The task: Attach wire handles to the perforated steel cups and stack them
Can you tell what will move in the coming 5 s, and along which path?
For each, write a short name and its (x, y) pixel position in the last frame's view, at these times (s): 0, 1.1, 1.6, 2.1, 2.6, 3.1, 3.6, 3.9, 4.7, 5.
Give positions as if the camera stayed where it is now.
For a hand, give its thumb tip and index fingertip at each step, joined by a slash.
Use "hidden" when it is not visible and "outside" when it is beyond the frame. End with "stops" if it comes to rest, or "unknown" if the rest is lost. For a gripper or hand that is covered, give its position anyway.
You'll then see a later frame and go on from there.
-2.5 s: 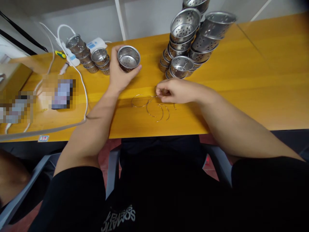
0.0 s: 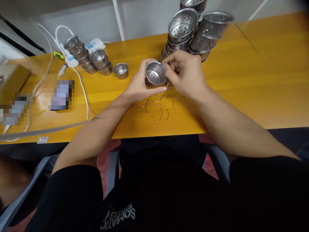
perforated steel cup: (155, 73) (154, 75) (153, 74) (150, 71) (151, 70) (151, 69) (180, 54) (181, 58) (182, 60) (183, 58)
curved wire handle: (160, 65) (158, 74) (156, 75) (157, 67) hidden hidden hidden hidden hidden hidden
left hand: (158, 91)/(153, 62) (157, 91)/(157, 65) (161, 84)/(157, 65) (155, 84)/(152, 59) (153, 86)/(152, 56) (155, 85)/(154, 53) (152, 79)/(149, 54) (152, 77)/(150, 60) (154, 78)/(150, 61) (139, 69)/(129, 55)
right hand: (153, 70)/(162, 69) (155, 80)/(162, 76) (151, 83)/(160, 78) (156, 75)/(157, 72) (153, 87)/(149, 79) (154, 86)/(150, 75) (176, 69)/(180, 67) (183, 70)/(186, 69) (186, 54)/(190, 57) (164, 83)/(163, 83)

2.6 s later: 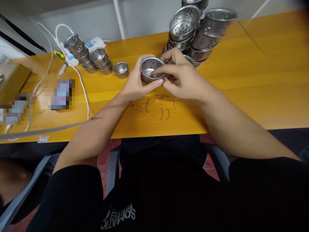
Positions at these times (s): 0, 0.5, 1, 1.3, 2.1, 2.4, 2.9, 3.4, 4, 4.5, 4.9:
perforated steel cup: (152, 70) (152, 68) (182, 54) (182, 58) (183, 59) (185, 57) stops
perforated steel cup: (121, 70) (121, 70) (121, 70) (121, 70) (121, 70) (121, 70) (123, 68) (128, 69) (135, 65) (137, 68) (141, 66)
curved wire handle: hidden hidden hidden hidden hidden hidden (158, 100) (158, 97) (146, 87) (147, 82) (150, 79)
left hand: (154, 86)/(153, 55) (155, 85)/(155, 53) (152, 78)/(150, 53) (153, 77)/(151, 59) (154, 77)/(151, 60) (139, 68)/(130, 54) (128, 72)/(120, 59) (135, 70)/(124, 59) (143, 72)/(132, 56) (151, 78)/(139, 60) (153, 76)/(142, 56)
right hand: (154, 86)/(150, 79) (155, 86)/(151, 74) (177, 68)/(181, 67) (185, 69)/(187, 68) (188, 53)/(191, 56) (165, 83)/(164, 83) (156, 107)/(154, 99) (160, 97)/(160, 99) (151, 90)/(147, 89) (147, 86)/(148, 87) (147, 83)/(147, 79)

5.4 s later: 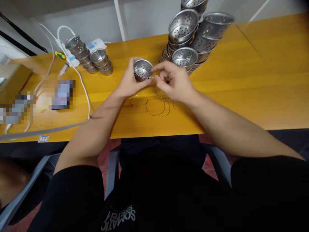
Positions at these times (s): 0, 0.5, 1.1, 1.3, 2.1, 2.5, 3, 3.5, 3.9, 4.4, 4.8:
perforated steel cup: (143, 70) (144, 68) (145, 67) (150, 71) (127, 66) (135, 70) (135, 71) (137, 71) stops
curved wire handle: (153, 77) (153, 76) (153, 66) (154, 67) (136, 63) (140, 67) (139, 68) (140, 69) stops
left hand: (150, 85)/(143, 62) (151, 83)/(142, 59) (150, 85)/(142, 57) (156, 91)/(148, 61) (140, 75)/(127, 59) (145, 85)/(135, 64) (147, 84)/(137, 64) (147, 84)/(137, 64) (147, 85)/(137, 64) (147, 84)/(138, 64) (148, 89)/(139, 63)
right hand: (148, 81)/(149, 76) (151, 82)/(151, 78) (154, 72)/(153, 70) (151, 71)/(152, 71) (131, 64)/(136, 68) (138, 66)/(140, 68) (136, 66)/(139, 70) (136, 67)/(140, 70) (142, 69)/(143, 69) (137, 67)/(143, 70) (138, 67)/(143, 68)

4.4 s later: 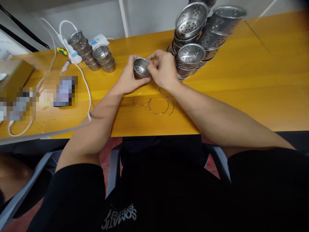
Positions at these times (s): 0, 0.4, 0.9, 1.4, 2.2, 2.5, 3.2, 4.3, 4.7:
perforated steel cup: (141, 67) (142, 67) (137, 65) (138, 67) (140, 69) (140, 68) (139, 68) (138, 63) (136, 60)
left hand: (150, 82)/(141, 61) (151, 86)/(142, 60) (144, 78)/(139, 61) (145, 81)/(142, 61) (147, 84)/(143, 64) (148, 83)/(143, 64) (148, 83)/(143, 63) (146, 78)/(138, 55) (141, 75)/(137, 53)
right hand: (141, 64)/(146, 67) (142, 63)/(146, 64) (134, 62)/(141, 63) (133, 67)/(146, 65) (135, 65)/(147, 66) (134, 66)/(147, 66) (134, 70)/(146, 67) (139, 79)/(136, 70) (140, 77)/(136, 65)

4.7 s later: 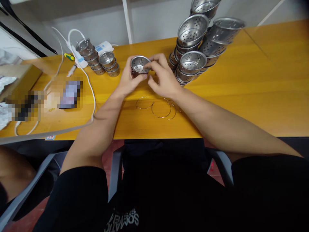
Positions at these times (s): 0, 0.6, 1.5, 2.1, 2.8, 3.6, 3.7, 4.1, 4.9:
perforated steel cup: (140, 65) (165, 48) (197, 55) stops
perforated steel cup: (107, 60) (107, 60) (107, 60) (107, 60) (107, 60) (113, 60) stops
curved wire handle: (182, 104) (182, 104) (182, 104) (182, 104) (182, 104) (182, 104) (182, 104) (181, 104) (167, 104)
left hand: (144, 80)/(141, 59) (145, 74)/(144, 65) (146, 80)/(145, 70) (147, 79)/(144, 72) (130, 59)/(122, 52) (123, 63)/(106, 55) (120, 67)/(107, 55) (123, 65)/(109, 56) (121, 61)/(114, 63)
right hand: (143, 81)/(140, 70) (171, 62)/(170, 64) (194, 74)/(195, 70) (192, 74)/(195, 68) (168, 100)/(167, 96) (157, 96)/(152, 95) (161, 95)/(156, 96) (184, 104)/(183, 103) (170, 106)/(174, 103)

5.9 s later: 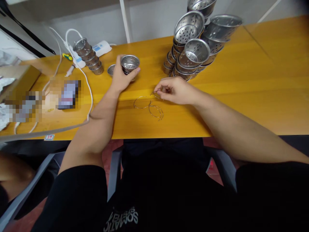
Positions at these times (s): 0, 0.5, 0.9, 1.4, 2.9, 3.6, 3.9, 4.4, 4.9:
perforated steel cup: (130, 64) (130, 62) (139, 67) (141, 67) (143, 71) stops
perforated steel cup: (132, 77) (127, 72) (127, 72) (127, 72) (127, 72) (127, 72) (127, 72) hidden hidden
curved wire handle: (154, 93) (151, 89) (154, 84) (155, 79) (145, 67) (145, 67) (143, 69) (139, 71) (138, 73)
left hand: (143, 68)/(128, 58) (144, 68)/(130, 59) (150, 79)/(139, 58) (148, 81)/(141, 60) (152, 89)/(145, 65) (151, 89)/(146, 66) (149, 85)/(145, 66) (147, 85)/(145, 65) (152, 81)/(145, 67)
right hand: (153, 96)/(156, 95) (152, 93)/(152, 92) (152, 89)/(155, 88) (153, 87)/(155, 82) (141, 68)/(151, 69) (139, 68)/(151, 69) (138, 67)/(147, 69) (139, 73)/(149, 70) (137, 75)/(150, 72)

